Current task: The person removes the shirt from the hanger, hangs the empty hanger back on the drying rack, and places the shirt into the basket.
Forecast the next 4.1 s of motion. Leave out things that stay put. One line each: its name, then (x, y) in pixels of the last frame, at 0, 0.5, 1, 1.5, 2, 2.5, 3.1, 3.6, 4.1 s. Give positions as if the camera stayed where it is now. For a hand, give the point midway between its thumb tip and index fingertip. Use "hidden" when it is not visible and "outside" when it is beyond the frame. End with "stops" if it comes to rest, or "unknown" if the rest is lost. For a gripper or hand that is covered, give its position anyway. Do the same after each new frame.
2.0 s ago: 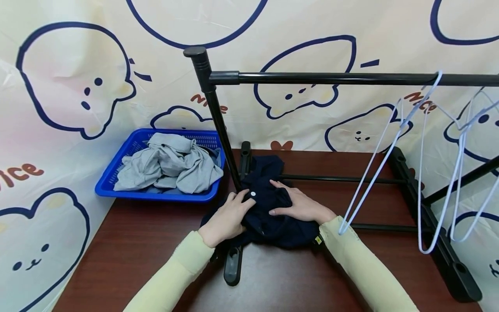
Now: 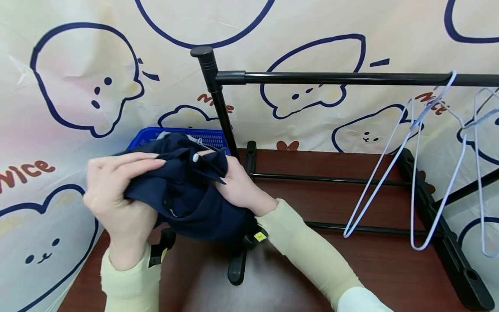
navy blue shirt: (189, 187) (137, 133) (110, 97) (175, 153) (173, 159) (183, 160) stops
left hand: (149, 156) (79, 106) (62, 77) (131, 121) (119, 139) (144, 134) (155, 153) (161, 156) unknown
right hand: (192, 163) (152, 111) (143, 81) (177, 132) (175, 148) (182, 158) (180, 168) (190, 172) unknown

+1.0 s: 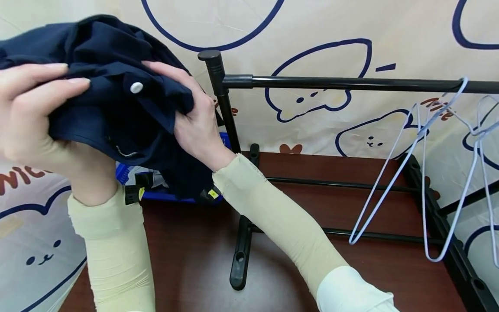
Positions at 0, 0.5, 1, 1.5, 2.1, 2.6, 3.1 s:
navy blue shirt: (117, 100) (179, 155) (177, 161) (186, 162) stops
left hand: (69, 78) (136, 122) (123, 140) (148, 136) (158, 155) (164, 158) unknown
right hand: (150, 84) (181, 134) (179, 150) (186, 160) (184, 170) (192, 174) unknown

